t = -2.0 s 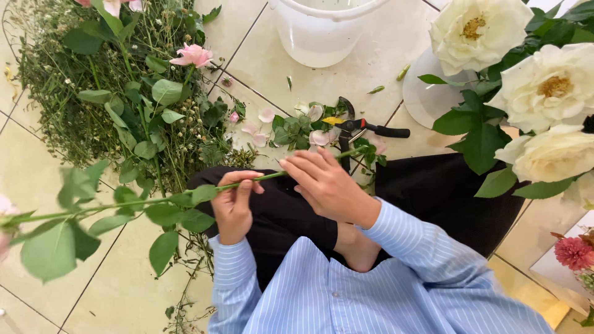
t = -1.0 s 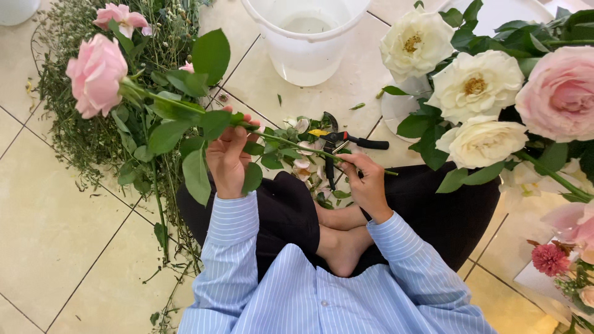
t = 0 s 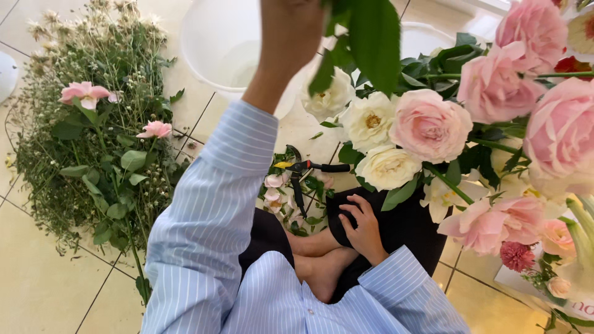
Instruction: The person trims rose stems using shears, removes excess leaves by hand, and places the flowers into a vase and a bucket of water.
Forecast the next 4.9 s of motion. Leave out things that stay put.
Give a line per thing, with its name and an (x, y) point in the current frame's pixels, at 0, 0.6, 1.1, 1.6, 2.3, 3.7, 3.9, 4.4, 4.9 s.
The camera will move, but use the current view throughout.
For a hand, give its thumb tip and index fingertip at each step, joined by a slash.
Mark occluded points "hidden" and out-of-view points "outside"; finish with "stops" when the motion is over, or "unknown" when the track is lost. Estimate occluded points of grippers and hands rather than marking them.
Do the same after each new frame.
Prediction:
long-stemmed pink rose: (360, 28) (426, 60) (419, 63) (419, 63) hidden hidden hidden hidden hidden
white vase of roses and lilies: (381, 107) (381, 107) (381, 107) (401, 107) (380, 77) (365, 48) stops
left hand: (316, 2)/(292, 5) (375, 62)/(380, 69) (312, 34)/(329, 4) (239, 78)/(214, 67) (236, 93)/(216, 65) (238, 88)/(226, 65) (235, 89)/(225, 69) (245, 100)/(212, 89) (372, 288)/(374, 257)
right hand: (342, 214)/(341, 208) (341, 213)/(340, 207) (396, 174)/(402, 161) (433, 165)/(433, 160) (360, 110)/(382, 100) (385, 61)/(391, 71) (381, 104)/(386, 99) (387, 204)/(413, 185) (379, 238)/(414, 214)

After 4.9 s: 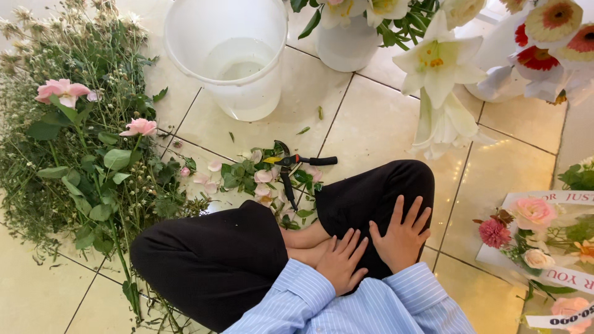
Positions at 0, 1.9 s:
right hand: (372, 223)/(403, 197) (388, 84)/(401, 73)

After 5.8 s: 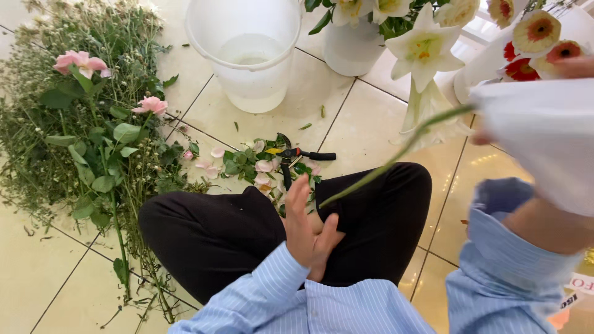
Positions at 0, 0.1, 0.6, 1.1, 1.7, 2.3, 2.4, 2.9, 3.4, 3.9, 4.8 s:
yellow gerbera in white paper sleeve: (455, 113) (349, 117) (211, 100) (277, 149) (302, 189) (311, 194) (313, 193) (314, 194) (318, 191) (324, 194) (322, 181)
left hand: (332, 213)/(306, 185) (321, 181)/(293, 148) (221, 98)/(228, 92) (229, 138)/(184, 116) (263, 179)/(232, 150) (260, 190)/(257, 163) (262, 191)/(259, 162) (268, 194)/(268, 162) (272, 188)/(279, 153) (284, 180)/(265, 141) (308, 183)/(293, 160)
right hand: (555, 94)/(523, 66) (426, 98)/(416, 72) (252, 123)/(247, 78) (322, 154)/(310, 156) (337, 212)/(334, 206) (298, 198)/(302, 203) (299, 195)/(307, 202) (298, 195)/(292, 191) (301, 192)/(300, 193) (315, 187)/(307, 184) (311, 181)/(307, 179)

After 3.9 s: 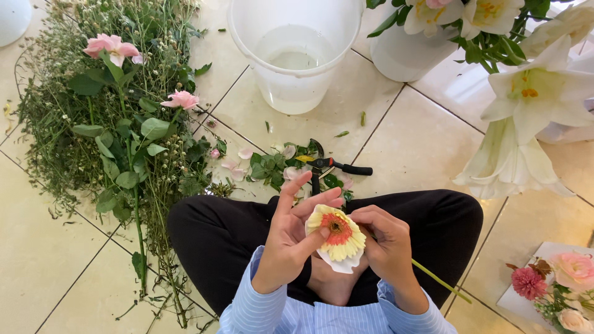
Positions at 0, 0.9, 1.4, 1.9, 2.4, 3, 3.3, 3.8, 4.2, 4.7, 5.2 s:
yellow gerbera in white paper sleeve: (371, 246) (372, 233) (370, 228) (368, 227) (367, 226) (369, 226) (374, 225) (382, 231) (384, 237) (381, 236) (378, 233)
left hand: (329, 229)/(310, 176) (362, 247)/(344, 211) (356, 239)/(336, 201) (331, 222)/(328, 211) (329, 220)/(329, 215) (329, 216)/(319, 214) (331, 226)/(326, 234) (331, 246)/(321, 237) (340, 231)/(350, 207) (333, 232)/(339, 211) (338, 244)/(345, 208)
right hand: (357, 228)/(349, 224) (353, 221)/(349, 218) (353, 221)/(349, 215) (354, 224)/(346, 214) (353, 223)/(345, 214) (354, 220)/(346, 211) (357, 219)/(353, 212) (367, 226)/(361, 220) (370, 233)/(364, 231) (361, 232)/(359, 228) (361, 228)/(355, 223)

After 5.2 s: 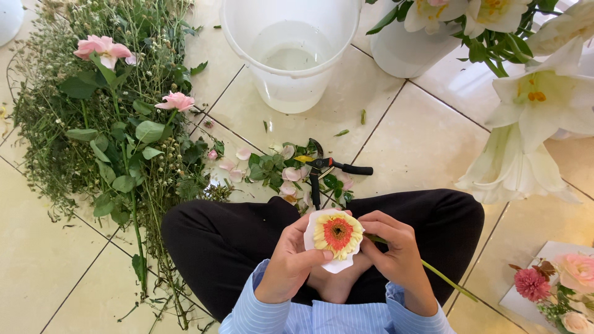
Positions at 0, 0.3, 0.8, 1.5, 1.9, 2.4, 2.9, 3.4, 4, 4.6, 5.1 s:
yellow gerbera in white paper sleeve: (376, 240) (371, 236) (339, 225) (324, 203) (324, 215) (252, 219) (165, 241) (161, 227) (166, 226) (177, 229) (178, 227)
black pruning shears: (322, 166) (322, 166) (322, 166) (322, 166) (322, 166) (322, 166) (322, 166) (322, 166) (351, 157) (370, 180) (341, 209)
left hand: (334, 254)/(342, 215) (318, 236)/(324, 206) (249, 210)/(258, 193) (278, 200)/(282, 180) (260, 195)/(263, 179) (211, 223)/(201, 199) (222, 212)/(219, 212) (160, 218)/(161, 217) (183, 212)/(175, 208) (194, 215)/(184, 208) (205, 214)/(193, 206)
right hand: (359, 234)/(352, 229) (349, 229)/(345, 221) (372, 240)/(364, 243) (368, 216)/(358, 213) (360, 221)/(354, 215) (351, 214)/(345, 212) (336, 193)/(340, 179) (307, 197)/(339, 156) (357, 191)/(337, 163) (341, 190)/(362, 164) (337, 245)/(319, 198)

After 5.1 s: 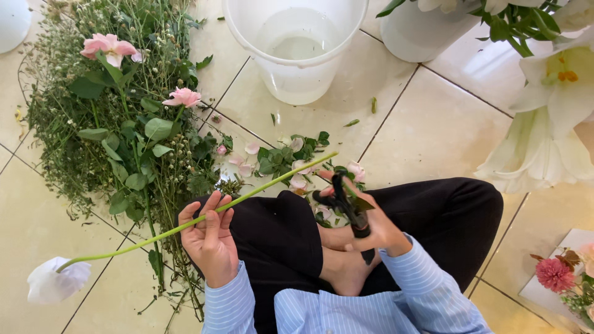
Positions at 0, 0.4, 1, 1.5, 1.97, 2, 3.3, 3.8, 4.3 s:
yellow gerbera in white paper sleeve: (186, 225) (172, 238) (165, 239) (173, 239) (172, 238) (170, 240) (189, 242) (212, 238) (174, 239)
black pruning shears: (347, 204) (341, 187) (375, 207) (349, 226) (347, 224) (347, 223) (340, 227) (328, 243) (346, 228)
left hand: (211, 212)/(200, 204) (219, 215)/(208, 203) (266, 199)/(257, 202) (284, 208)/(274, 213) (278, 209)/(268, 214) (278, 209)/(267, 214) (295, 206)/(285, 212) (290, 207)/(282, 209) (280, 208)/(270, 211)
right hand: (344, 242)/(325, 194) (334, 222)/(316, 172) (363, 249)/(355, 195) (348, 254)/(328, 216) (348, 250)/(331, 210) (346, 249)/(332, 208) (335, 251)/(332, 213) (320, 258)/(321, 228) (347, 250)/(338, 225)

